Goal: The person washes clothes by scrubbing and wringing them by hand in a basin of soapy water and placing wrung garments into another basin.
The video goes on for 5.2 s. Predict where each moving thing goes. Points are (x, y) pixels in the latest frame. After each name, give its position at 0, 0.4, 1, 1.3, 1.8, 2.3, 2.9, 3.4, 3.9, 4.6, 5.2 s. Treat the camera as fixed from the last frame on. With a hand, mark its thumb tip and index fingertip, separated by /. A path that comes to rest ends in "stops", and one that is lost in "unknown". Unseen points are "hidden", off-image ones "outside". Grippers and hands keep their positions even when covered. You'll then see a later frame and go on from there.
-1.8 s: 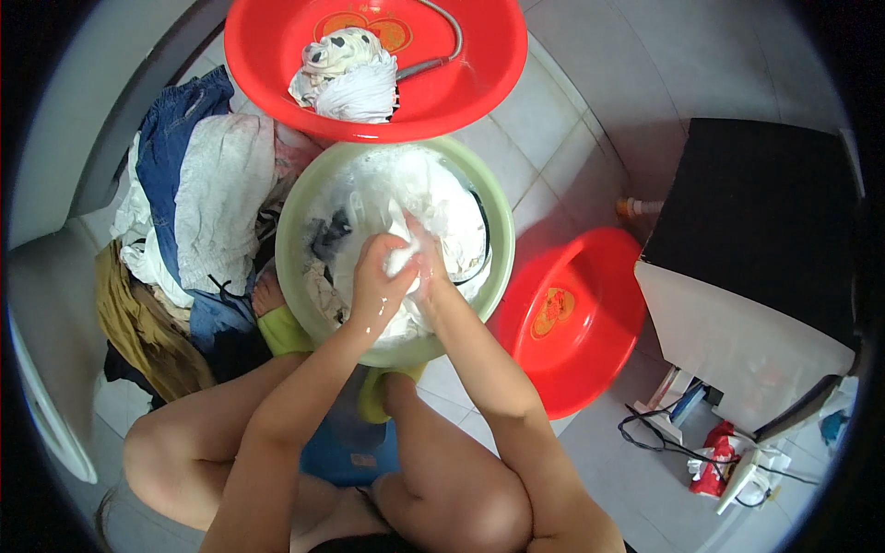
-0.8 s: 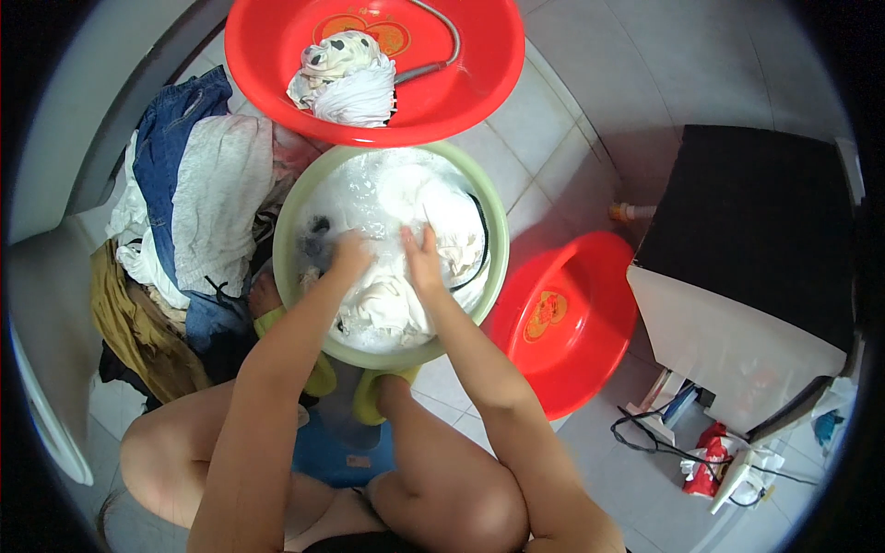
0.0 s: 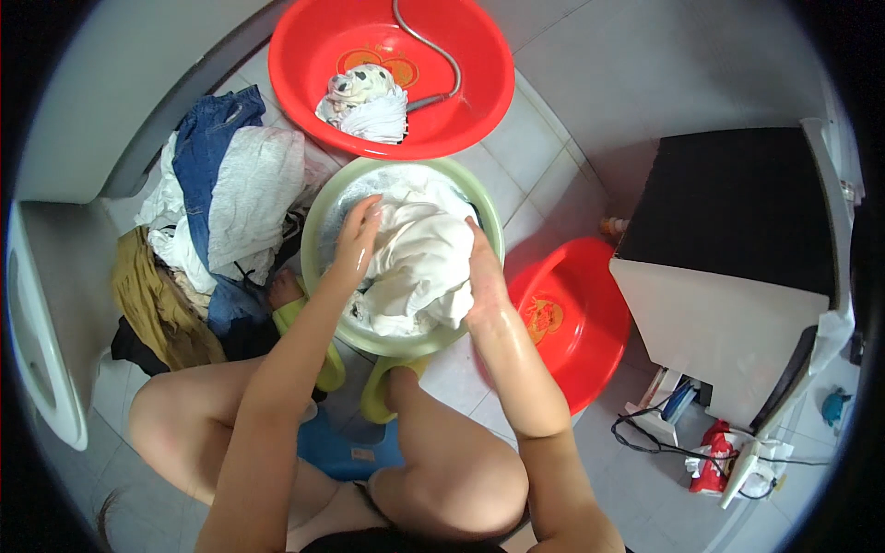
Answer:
wet white garment: (418, 256) (459, 259) (422, 254) (410, 249) (405, 256) (397, 265) (415, 247) (411, 250) (395, 268) (408, 243) (393, 267)
left hand: (374, 214)/(377, 205) (342, 265)/(351, 269) (385, 237)/(396, 223) (395, 263)/(408, 247) (350, 266)/(351, 248) (368, 249)/(364, 239) (425, 232)/(415, 237) (371, 249)/(384, 232) (373, 253)/(371, 241) (398, 210)/(392, 213) (377, 250)/(379, 232)
right hand: (455, 219)/(419, 221) (557, 227)/(539, 223) (456, 264)/(438, 262) (436, 224)/(442, 221) (441, 270)/(452, 243) (395, 252)/(418, 233) (434, 228)/(418, 225) (421, 248)/(428, 233) (402, 238)/(402, 234) (426, 228)/(419, 228) (402, 255)/(408, 232)

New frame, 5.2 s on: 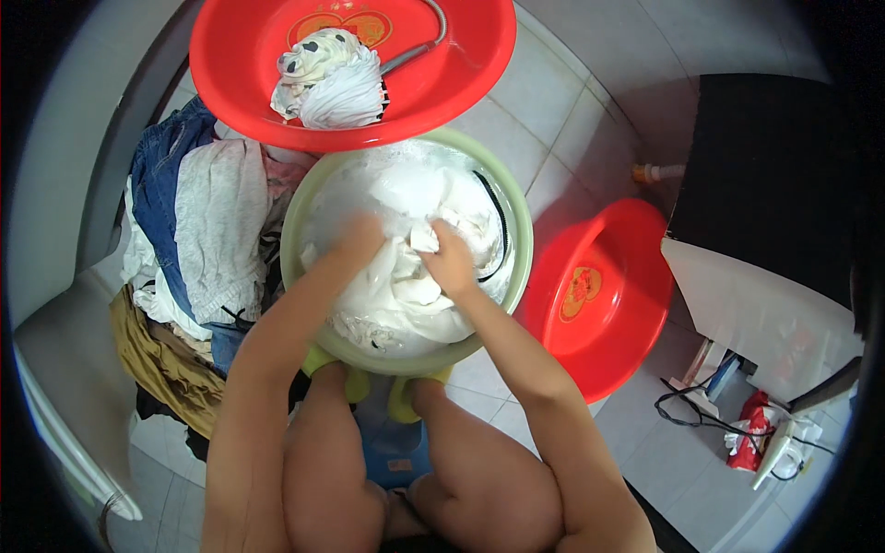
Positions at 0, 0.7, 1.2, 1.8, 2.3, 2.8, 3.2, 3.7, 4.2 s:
wet white garment: (412, 263) (431, 267) (434, 258) (428, 268) (398, 244) (408, 250) (424, 264) (440, 263) (423, 265)
left hand: (391, 244)/(391, 223) (410, 247)/(403, 230) (416, 267)/(425, 219) (406, 243)/(396, 239) (451, 271)/(442, 263) (392, 206)/(383, 208) (418, 246)/(417, 223) (411, 228)/(415, 219) (453, 222)/(439, 235)
right hand: (419, 250)/(424, 221) (469, 225)/(454, 239) (487, 228)/(471, 223) (432, 243)/(438, 240) (434, 211)/(408, 205) (438, 229)/(436, 231) (430, 228)/(439, 205) (438, 233)/(439, 224) (449, 230)/(422, 230)

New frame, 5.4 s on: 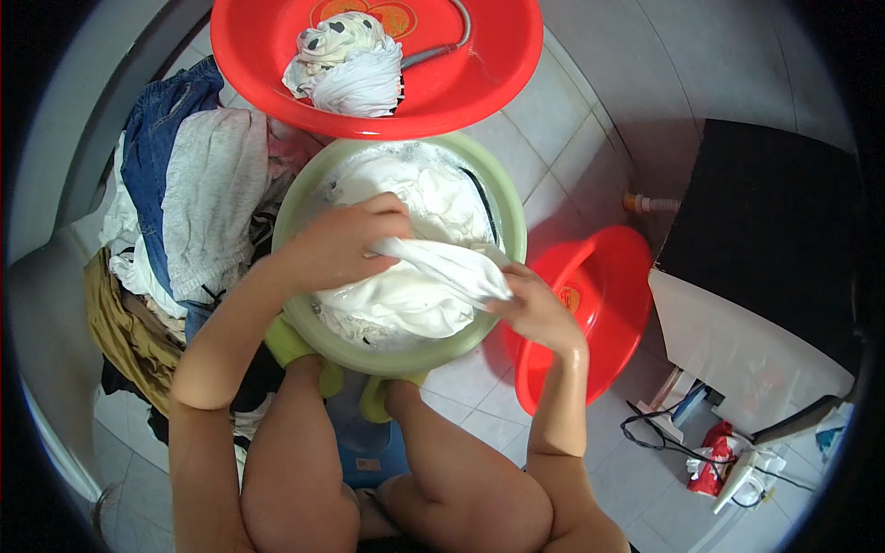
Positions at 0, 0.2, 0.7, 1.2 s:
wet white garment: (419, 270) (407, 243) (406, 249) (387, 263)
left hand: (387, 270)/(396, 250) (410, 289)/(440, 275) (381, 235)/(373, 192) (394, 205)/(385, 179)
right hand: (478, 309)/(475, 276) (411, 305)/(412, 250) (449, 247)/(460, 216) (407, 209)/(415, 190)

